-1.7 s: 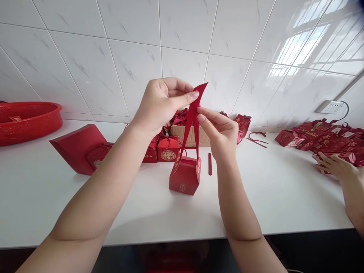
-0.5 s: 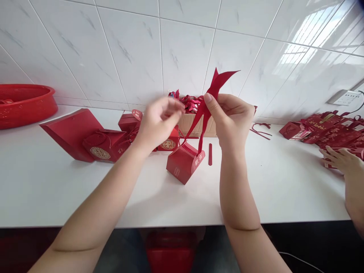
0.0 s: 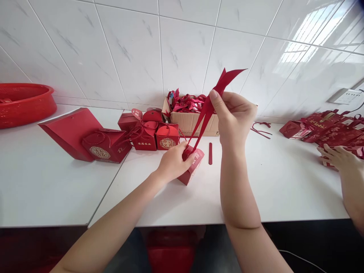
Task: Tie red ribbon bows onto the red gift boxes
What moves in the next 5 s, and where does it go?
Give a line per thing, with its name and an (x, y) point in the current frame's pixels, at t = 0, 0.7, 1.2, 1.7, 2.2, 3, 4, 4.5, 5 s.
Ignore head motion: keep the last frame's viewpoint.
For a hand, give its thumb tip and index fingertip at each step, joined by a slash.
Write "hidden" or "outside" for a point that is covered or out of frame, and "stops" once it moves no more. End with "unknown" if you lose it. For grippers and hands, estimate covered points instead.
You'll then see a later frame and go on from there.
red gift box with rounded flaps: (191, 165) (197, 177) (188, 176) (182, 168) (180, 168) (182, 172) (183, 176) (187, 171) (186, 172)
red satin ribbon: (209, 105) (203, 112) (208, 108) (199, 118) (197, 118) (202, 132) (195, 127) (190, 155) (190, 156)
left hand: (196, 154)/(193, 150) (192, 164)/(189, 144) (204, 103)/(206, 106) (198, 98)/(202, 88) (198, 96)/(194, 94) (192, 148)/(195, 153) (194, 113)/(193, 127) (158, 154)/(151, 162) (185, 162)/(187, 153)
right hand: (215, 92)/(207, 99) (201, 97)/(201, 109) (214, 93)/(207, 105) (200, 109)/(205, 126) (200, 104)/(204, 124) (199, 117)/(200, 133) (210, 136)/(200, 141) (243, 177)/(237, 173) (198, 164)/(195, 156)

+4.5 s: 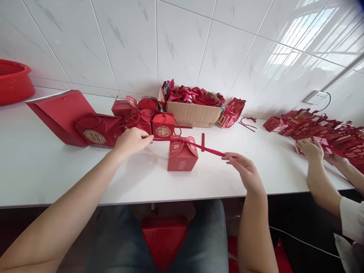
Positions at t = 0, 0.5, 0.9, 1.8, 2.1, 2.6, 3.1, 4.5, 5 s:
red satin ribbon: (185, 140) (185, 140) (183, 143) (184, 144) (184, 144) (184, 146) (185, 144) (193, 141) (196, 140)
left hand: (155, 139)/(148, 147) (182, 145)/(183, 138) (180, 145)/(178, 143) (176, 143)/(171, 145) (180, 146)/(177, 143) (181, 148)/(180, 145) (179, 143)/(175, 145) (179, 146)/(179, 145) (197, 138)/(194, 136)
right hand: (230, 158)/(225, 156) (193, 147)/(190, 140) (193, 146)/(193, 148) (198, 147)/(195, 147) (192, 148)/(187, 143) (191, 149)/(186, 142) (192, 146)/(195, 145) (204, 142)/(198, 143) (195, 142)/(192, 140)

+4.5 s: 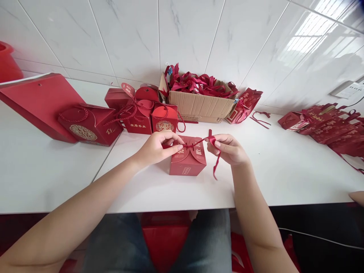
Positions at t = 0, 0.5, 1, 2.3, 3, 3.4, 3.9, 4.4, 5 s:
red satin ribbon: (200, 142) (205, 142) (202, 140) (204, 155) (202, 154) (197, 147) (194, 150) (190, 144) (190, 144)
left hand: (183, 147)/(182, 146) (207, 140)/(202, 136) (203, 126)/(197, 136) (207, 136)/(215, 134) (196, 138)/(192, 144) (189, 142)/(191, 143) (197, 150)/(190, 145) (192, 146)/(187, 141) (189, 145)/(188, 141)
right hand: (215, 144)/(206, 145) (203, 144)/(199, 141) (201, 140)/(199, 140) (196, 148)/(195, 154) (194, 142)/(192, 155) (195, 143)/(202, 137) (193, 146)/(192, 147) (191, 150)/(190, 145) (194, 147)/(190, 144)

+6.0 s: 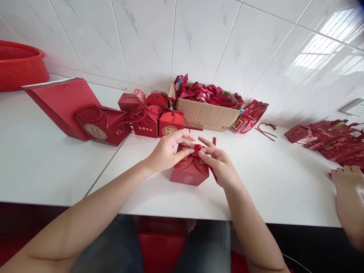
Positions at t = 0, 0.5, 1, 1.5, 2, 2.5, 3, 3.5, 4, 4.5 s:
red gift box with rounded flaps: (189, 167) (190, 167) (181, 166) (181, 165) (183, 166) (186, 170) (187, 170) (188, 168) (187, 164) (190, 168)
red satin ribbon: (197, 150) (196, 148) (190, 156) (190, 155) (191, 156) (193, 162) (192, 161) (191, 159) (189, 157) (190, 162)
left hand: (194, 150)/(195, 142) (191, 153)/(189, 154) (188, 149)/(188, 149) (188, 149)/(187, 149) (187, 152)/(183, 153) (191, 157)/(188, 158) (190, 151)/(188, 152) (185, 149)/(193, 149) (181, 147)/(191, 147) (185, 157)/(192, 161)
right hand: (198, 151)/(197, 160) (200, 149)/(195, 156) (195, 156)/(187, 151) (194, 157)/(187, 150) (199, 154)/(195, 148) (200, 156)/(194, 149) (203, 153)/(195, 149) (204, 153)/(192, 149) (207, 152)/(193, 146) (204, 154)/(198, 149)

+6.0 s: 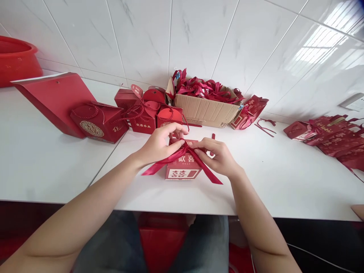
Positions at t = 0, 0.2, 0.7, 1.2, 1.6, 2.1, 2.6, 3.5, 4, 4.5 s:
left hand: (183, 141)/(187, 136) (184, 141)/(187, 135) (184, 142)/(184, 142) (182, 143)/(184, 142) (184, 143)/(188, 144) (190, 147)/(186, 146) (187, 145)/(189, 146) (181, 141)/(183, 142) (182, 140)/(183, 141) (183, 146)/(193, 149)
right hand: (198, 151)/(189, 147) (199, 150)/(187, 146) (207, 149)/(188, 150) (208, 155)/(188, 149) (203, 152)/(195, 144) (205, 158)/(193, 153) (205, 157)/(190, 153) (204, 160)/(189, 156) (206, 157)/(201, 152) (205, 153)/(207, 154)

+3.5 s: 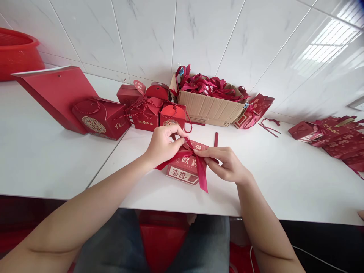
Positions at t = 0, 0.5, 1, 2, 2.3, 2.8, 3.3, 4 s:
red gift box with rounded flaps: (187, 163) (188, 161) (189, 162) (192, 168) (190, 167) (195, 164) stops
red satin ribbon: (191, 151) (193, 151) (195, 150) (202, 155) (201, 154) (201, 154) (200, 154) (195, 153)
left hand: (185, 138)/(186, 140) (186, 138)/(187, 138) (186, 144)/(197, 147) (200, 159)/(197, 159) (199, 158)/(195, 158) (186, 143)/(195, 141) (191, 145)/(192, 146) (187, 142)/(187, 145)
right hand: (208, 159)/(193, 154) (210, 156)/(205, 151) (210, 151)/(212, 153) (213, 147)/(220, 155) (212, 148)/(218, 156) (210, 141)/(212, 143) (212, 151)/(207, 142) (210, 157)/(197, 157)

